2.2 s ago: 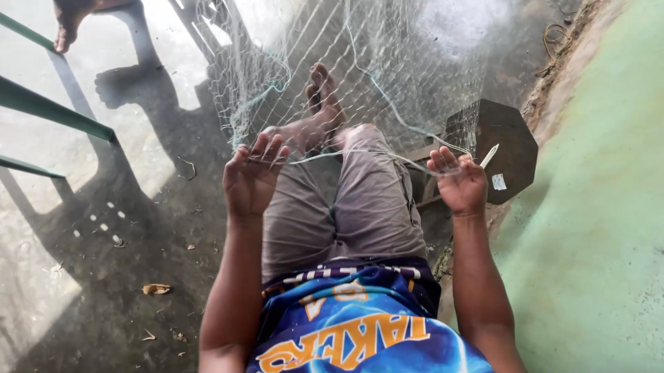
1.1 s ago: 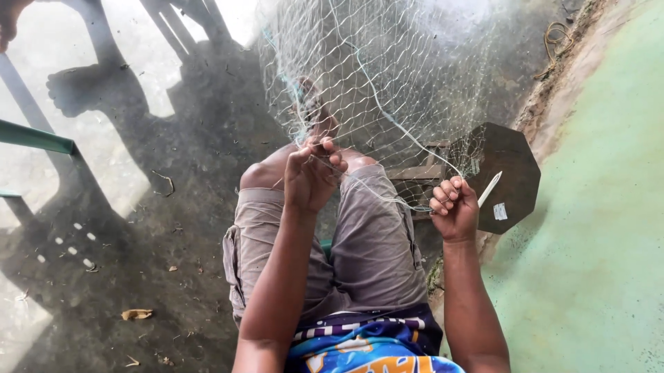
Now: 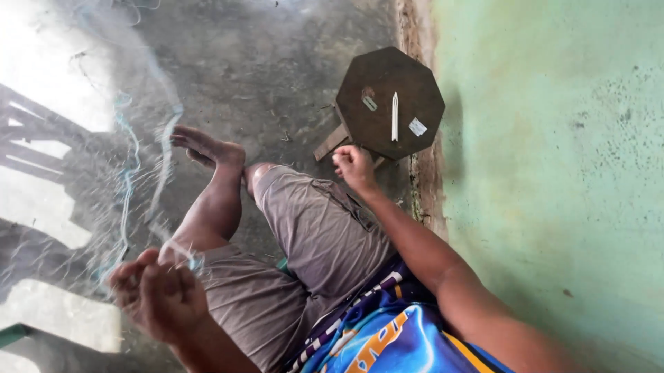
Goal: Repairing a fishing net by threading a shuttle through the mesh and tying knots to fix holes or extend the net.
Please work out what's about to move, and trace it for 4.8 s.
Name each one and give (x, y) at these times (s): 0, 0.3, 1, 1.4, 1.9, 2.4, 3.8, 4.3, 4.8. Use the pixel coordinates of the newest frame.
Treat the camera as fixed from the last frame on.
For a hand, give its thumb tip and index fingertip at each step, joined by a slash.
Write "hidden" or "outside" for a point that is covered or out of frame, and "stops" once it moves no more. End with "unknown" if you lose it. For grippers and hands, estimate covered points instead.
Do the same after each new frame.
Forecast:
white mesh fishing net: (109, 176) (107, 212) (89, 197) (84, 197) (60, 209) (56, 212) (62, 227) (81, 227) (112, 211)
small metal nail clipper: (369, 103) (369, 103) (348, 139) (303, 137) (207, 209) (171, 233) (175, 226) (306, 172) (380, 141)
left hand: (156, 267)/(142, 272) (139, 280)/(134, 285) (165, 242)/(150, 249) (168, 238)/(152, 244) (161, 247)/(143, 253) (160, 242)/(143, 250) (163, 249)/(151, 254) (155, 266)/(136, 273) (146, 277)/(135, 282)
right hand: (336, 155)/(335, 153) (354, 116)/(374, 98) (342, 140)/(343, 132) (297, 148)/(295, 144) (202, 226)/(199, 220) (158, 249)/(152, 243) (161, 242)/(163, 241) (267, 163)/(263, 148) (382, 143)/(383, 139)

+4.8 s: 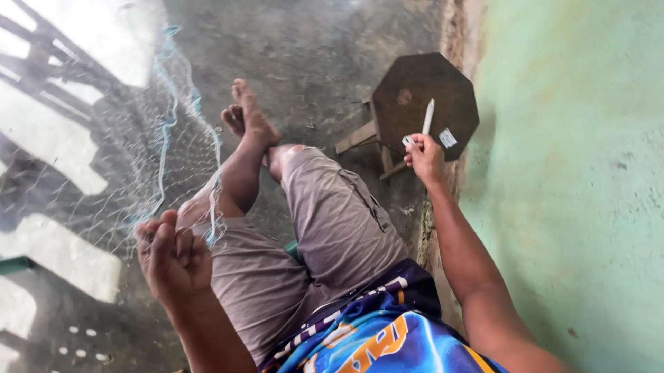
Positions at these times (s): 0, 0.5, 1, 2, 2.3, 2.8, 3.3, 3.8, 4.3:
white mesh fishing net: (145, 155) (156, 149) (144, 150) (202, 101) (205, 103) (196, 113) (178, 123) (118, 159) (110, 163)
white netting shuttle: (427, 120) (425, 121) (342, 162) (335, 176) (333, 180) (329, 184) (315, 188) (271, 211) (227, 228)
small metal nail clipper: (408, 142) (399, 131) stops
left hand: (165, 227)/(154, 229) (159, 231)/(161, 230) (167, 238)/(177, 233) (210, 192)/(203, 188) (245, 197)/(232, 180) (217, 196)/(217, 195) (215, 204)/(205, 203) (189, 239)/(179, 235) (208, 226)/(191, 228)
right hand: (411, 144)/(411, 139) (421, 114)/(427, 120) (341, 155)/(335, 155) (341, 166)/(333, 168) (339, 170)/(331, 172) (335, 174)/(327, 176) (320, 178)/(312, 180) (275, 221)/(279, 213) (232, 235)/(233, 223)

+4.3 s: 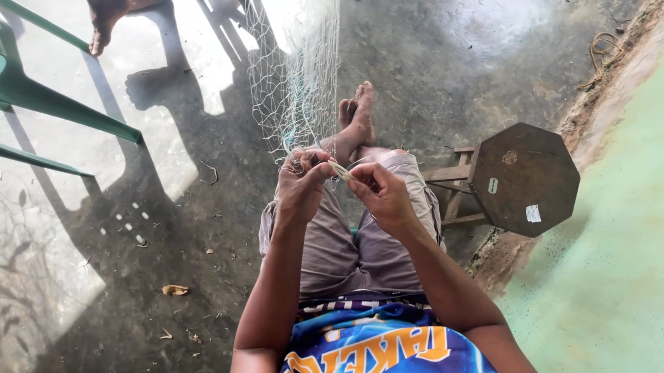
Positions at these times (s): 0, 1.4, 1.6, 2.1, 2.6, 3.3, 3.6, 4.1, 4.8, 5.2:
white netting shuttle: (344, 174) (340, 162) (337, 163) (334, 157) (337, 156) (365, 115) (378, 141) (336, 194) (356, 175) (359, 170)
left hand: (330, 166)/(315, 162) (317, 157)/(308, 164) (313, 161)/(309, 166) (318, 165)/(310, 167) (321, 169)/(316, 171) (323, 167)/(315, 169) (316, 165)/(307, 164) (315, 161)/(311, 161) (320, 172)/(321, 168) (314, 169)/(313, 165)
right hand: (346, 182)/(350, 174) (347, 171)/(346, 163) (343, 171)/(344, 159) (337, 161)/(343, 158) (342, 162)/(348, 148) (380, 105)/(370, 102) (366, 146)/(358, 155) (324, 178)/(326, 179) (327, 177)/(327, 176) (331, 176)/(332, 176)

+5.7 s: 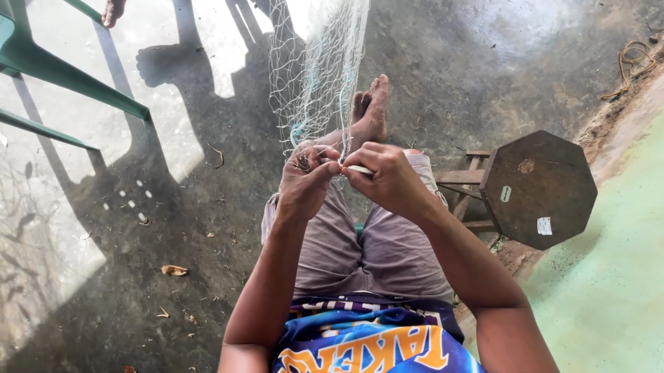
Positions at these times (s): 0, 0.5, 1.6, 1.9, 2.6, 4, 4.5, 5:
white mesh fishing net: (316, 78) (319, 80) (309, 82) (310, 85) (313, 82) (299, 81) stops
white netting shuttle: (362, 170) (370, 176) (437, 160) (353, 219) (376, 144) (401, 115) (426, 135) (421, 117)
left hand: (338, 166)/(324, 162) (335, 162)/(316, 162) (323, 163)/(306, 161) (325, 161)/(309, 160) (328, 166)/(312, 164) (315, 154)/(299, 156) (317, 155)/(300, 162) (308, 160)/(302, 160)
right hand: (343, 172)/(344, 169) (349, 177)/(347, 175) (456, 146)/(437, 128) (357, 203)/(340, 200) (380, 154)/(375, 139) (386, 120)/(386, 122) (411, 140)/(405, 141) (399, 117)/(395, 124)

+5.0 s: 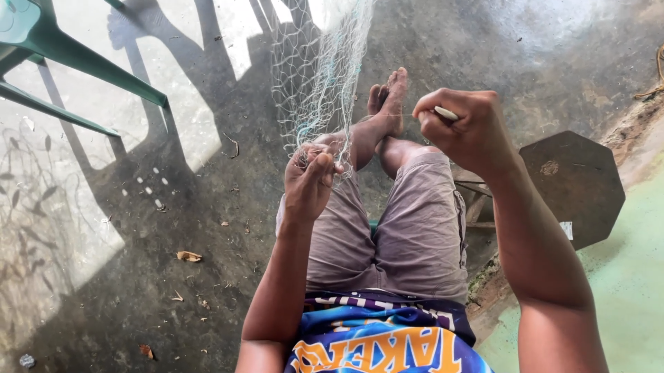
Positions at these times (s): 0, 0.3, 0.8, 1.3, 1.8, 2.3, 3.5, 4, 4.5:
white mesh fishing net: (320, 78) (316, 79) (317, 79) (311, 78) (310, 76) (324, 76) (299, 76) (306, 69) (309, 63)
white netting shuttle: (447, 114) (438, 105) (423, 80) (431, 80) (438, 94) (335, 223) (335, 144) (328, 158) (346, 199)
left hand: (327, 155)/(321, 154) (313, 156)/(310, 161) (325, 154)/(322, 156) (311, 153)/(311, 148) (318, 157)/(316, 156) (325, 161)/(328, 170) (305, 162)/(305, 161) (309, 161)/(310, 160) (309, 157)/(311, 156)
right hand: (424, 114)/(419, 121) (416, 108)/(410, 113) (404, 82)/(398, 90) (412, 81)/(406, 90) (414, 101)/(409, 101) (318, 211)/(310, 206) (348, 147)/(349, 132) (337, 162)/(337, 151) (344, 206)/(340, 199)

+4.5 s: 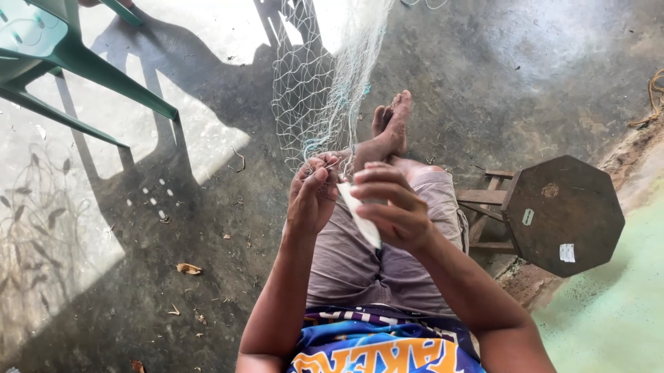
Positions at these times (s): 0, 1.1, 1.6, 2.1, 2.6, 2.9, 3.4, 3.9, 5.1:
white mesh fishing net: (324, 85) (326, 81) (331, 85) (341, 85) (334, 88) (330, 87) (330, 94) stops
white netting shuttle: (359, 214) (349, 172) (347, 175) (346, 183) (465, 193) (443, 228) (484, 140) (508, 86) hidden
left hand: (320, 173)/(321, 173) (319, 175)/(322, 171) (327, 176)/(329, 173) (341, 180)/(338, 177) (334, 175)/(330, 169) (334, 177)/(329, 174) (339, 177)/(331, 174) (341, 180)/(328, 176) (354, 175)/(333, 180)
right hand: (356, 221)/(352, 214) (364, 171)/(357, 173) (359, 174)/(353, 175) (348, 182)/(349, 167) (473, 198)/(442, 196) (442, 237)/(416, 235) (489, 139)/(463, 149) (541, 37)/(511, 52) (636, 44)/(613, 71)

